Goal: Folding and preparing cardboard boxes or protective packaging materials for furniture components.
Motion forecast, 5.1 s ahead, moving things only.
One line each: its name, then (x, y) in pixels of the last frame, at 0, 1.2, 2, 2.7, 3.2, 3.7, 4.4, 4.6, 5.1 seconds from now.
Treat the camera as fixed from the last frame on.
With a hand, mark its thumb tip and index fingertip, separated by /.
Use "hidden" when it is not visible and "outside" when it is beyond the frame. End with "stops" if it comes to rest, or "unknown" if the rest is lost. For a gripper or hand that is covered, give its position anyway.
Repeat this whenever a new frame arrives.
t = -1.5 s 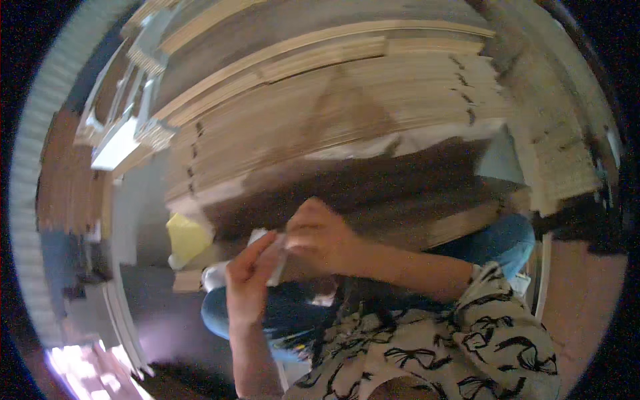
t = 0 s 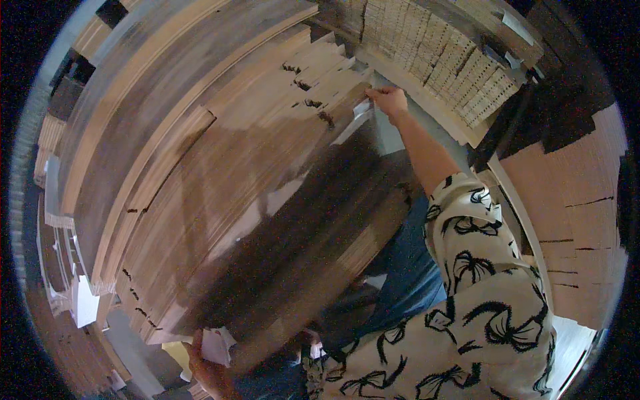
white label backing strip: (216, 345) (188, 364) (217, 358) (217, 346) (214, 346) (197, 371) (191, 375) (208, 369) (207, 366)
small white label: hidden hidden hidden (352, 117) (350, 117) (380, 127) hidden hidden hidden
flat brown cardboard box blank: (285, 215) (243, 333) hidden hidden hidden hidden hidden hidden hidden
flat brown cardboard box blank: hidden (277, 217) (277, 217) (277, 217) (279, 216) (285, 215) (262, 309) stops
left hand: (198, 348)/(198, 331) (171, 373)/(153, 352) (181, 352)/(198, 333) (187, 343)/(201, 332) (183, 342)/(197, 330) (160, 381)/(151, 368) (172, 383)/(158, 362) (208, 376)/(191, 358) (213, 364)/(202, 348)
right hand: (367, 92)/(373, 94) (221, 375)/(215, 366) (221, 351)/(214, 349) (357, 113)/(365, 110) (362, 93)/(372, 95) (389, 105)/(392, 103) (215, 375)/(210, 367) (222, 369)/(226, 359) (214, 350)/(206, 350)

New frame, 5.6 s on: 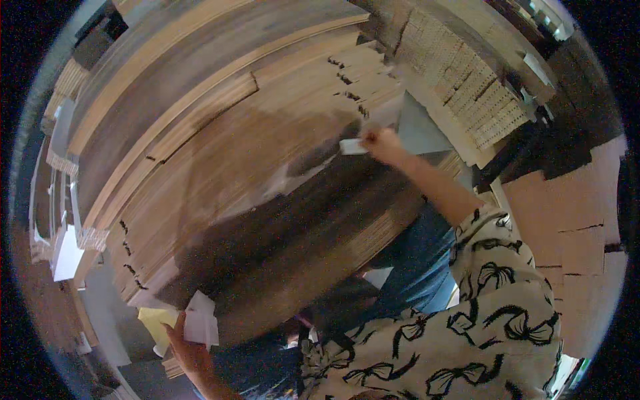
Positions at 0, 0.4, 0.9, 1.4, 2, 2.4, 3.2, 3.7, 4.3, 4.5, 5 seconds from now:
white label backing strip: (201, 321) (203, 316) (204, 314) (194, 329) (168, 350) (212, 331) (203, 315) (211, 311) (210, 310) (200, 320) (180, 324)
small white label: (352, 146) (382, 115) (379, 116) hidden hidden hidden hidden hidden hidden hidden hidden
small white label: hidden hidden hidden hidden hidden hidden (331, 151) (374, 115) (381, 115) (390, 121) hidden
flat brown cardboard box blank: (285, 205) (285, 205) (295, 188) (311, 203) (233, 311) (233, 311) hidden hidden hidden hidden hidden
flat brown cardboard box blank: hidden hidden hidden hidden (281, 205) (281, 205) (281, 205) (281, 205) (292, 193) (293, 192) (292, 251)
left hand: (162, 326)/(183, 312) (176, 310)/(183, 300) (184, 322)/(183, 298) (147, 333)/(147, 315) (158, 364)/(122, 327) (206, 329)/(192, 306) (168, 312)/(189, 299) (194, 303)/(191, 292) (194, 312)/(196, 289) (188, 322)/(182, 312) (183, 334)/(152, 297)
right hand: (362, 145)/(366, 139) (387, 112)/(392, 110) (395, 96)/(402, 101) (446, 114)/(450, 112) (212, 360)/(194, 343) (227, 326)/(228, 315) (343, 147)/(344, 142) (379, 110)/(386, 110) (395, 97)/(399, 99) (401, 99)/(402, 103) (299, 181)/(286, 170)

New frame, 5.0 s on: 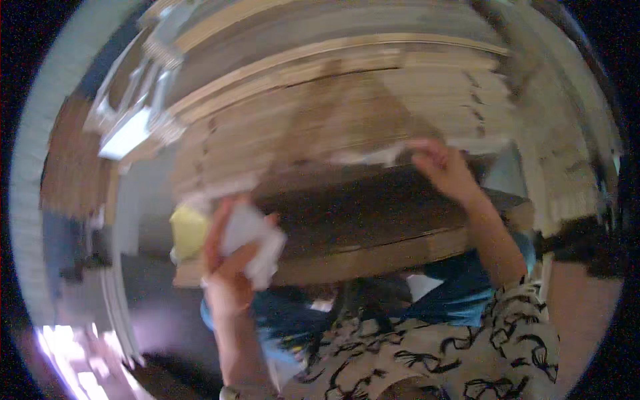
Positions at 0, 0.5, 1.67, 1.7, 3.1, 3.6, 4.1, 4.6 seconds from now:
white label backing strip: (252, 240) (262, 254) (261, 236) (263, 236) (216, 255) (242, 232) (246, 247) (261, 233)
flat brown cardboard box blank: (350, 175) (350, 175) (350, 175) (350, 175) (369, 196) (336, 238) (336, 238) hidden
left hand: (253, 250)/(231, 201) (269, 259)/(268, 234) (244, 221)/(252, 215) (247, 221)/(252, 214) (169, 260)/(163, 231) (238, 233)/(229, 195) (263, 250)/(262, 225) (241, 222)/(260, 216)
right hand: (415, 163)/(408, 148) (287, 261)/(290, 255) (492, 148)/(498, 145) (494, 146)/(500, 144) (510, 158)/(515, 154) (271, 248)/(260, 226) (276, 241)/(281, 228) (313, 239)/(315, 231)

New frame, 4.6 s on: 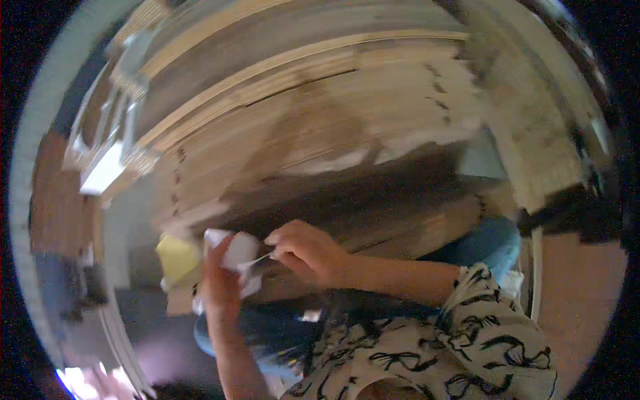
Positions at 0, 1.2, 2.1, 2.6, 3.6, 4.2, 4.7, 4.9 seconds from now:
white label backing strip: (235, 255) (241, 261) (173, 301) (213, 273) (237, 264) (237, 251) (238, 253) (235, 258)
small white label: (258, 260) (456, 128) hidden hidden hidden hidden hidden hidden
small white label: hidden hidden hidden hidden (248, 265) (459, 128) (459, 127) (465, 132)
flat brown cardboard box blank: (330, 182) (356, 176) (318, 212) (308, 254) hidden hidden hidden hidden
flat brown cardboard box blank: hidden hidden hidden (330, 180) (330, 180) (330, 180) (370, 169) (368, 173)
left hand: (214, 247)/(232, 238) (220, 240)/(240, 237) (133, 320)/(131, 295) (184, 269)/(185, 238) (227, 267)/(231, 249) (220, 252)/(229, 240) (218, 250)/(233, 245) (209, 255)/(226, 246)
right hand: (281, 257)/(281, 249) (476, 116)/(479, 121) (465, 129)/(466, 120) (244, 296)/(231, 275) (273, 258)/(271, 248) (466, 128)/(471, 127) (471, 113)/(475, 117) (477, 118)/(481, 123)

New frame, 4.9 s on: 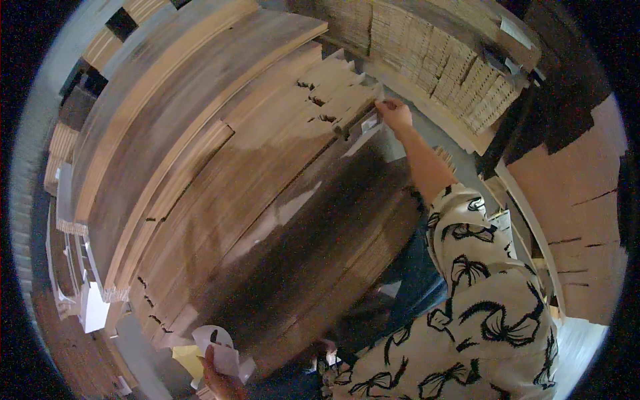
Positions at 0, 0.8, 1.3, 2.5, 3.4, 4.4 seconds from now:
white label backing strip: (220, 352) (203, 376) (215, 372) (223, 369) (230, 354) (193, 398)
small white label: hidden hidden hidden (239, 355) (355, 125) hidden
flat brown cardboard box blank: (295, 220) (254, 333) (254, 333) hidden hidden hidden
flat brown cardboard box blank: hidden (273, 243) (273, 243) (273, 243) (291, 222) (268, 234)
left hand: (199, 360)/(209, 346) (204, 387)/(174, 364) (223, 374)/(206, 356) (212, 375)/(209, 361) (233, 353)/(231, 338) outside
right hand: (374, 105)/(381, 104) (233, 380)/(218, 367) (237, 363)/(231, 355) (249, 344)/(243, 339) (372, 108)/(384, 110) (377, 132)/(365, 123)

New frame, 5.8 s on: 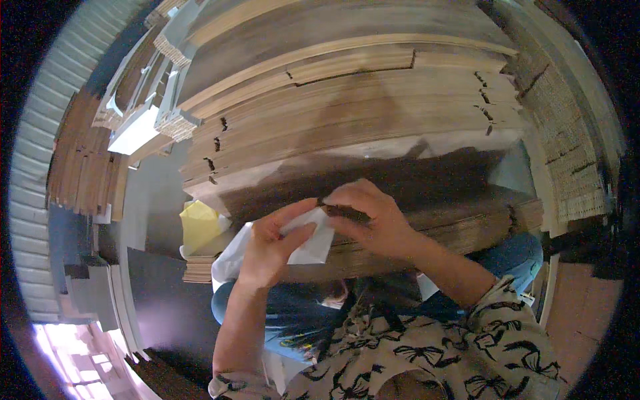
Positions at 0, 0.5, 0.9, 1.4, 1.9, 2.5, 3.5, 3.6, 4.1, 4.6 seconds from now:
white label backing strip: (305, 238) (295, 229) (287, 233) (292, 230) (287, 234) (284, 218) (294, 223) (296, 229) (276, 232) (281, 230)
small white label: hidden (347, 191) (495, 143) (495, 139) (497, 144) hidden hidden hidden hidden hidden
small white label: hidden hidden hidden hidden hidden hidden hidden (335, 223) (496, 140) (496, 137)
flat brown cardboard box blank: (365, 168) (365, 168) (365, 168) (384, 169) (392, 165) (370, 225) hidden hidden hidden hidden
left hand: (314, 231)/(313, 203) (281, 198)/(303, 201) (271, 208)/(295, 214) (297, 230)/(299, 210) (296, 242)/(294, 215) (289, 227)/(273, 183) (311, 219)/(322, 211) (277, 211)/(307, 213) (270, 219)/(293, 223) (285, 233)/(287, 214)
right hand: (332, 222)/(336, 208) (367, 192)/(370, 188) (500, 145)/(504, 145) (510, 136)/(517, 140) (515, 131)/(518, 135) (375, 196)/(368, 178) (341, 230)/(339, 221) (357, 225)/(360, 217) (502, 144)/(508, 143) (514, 129)/(519, 132)

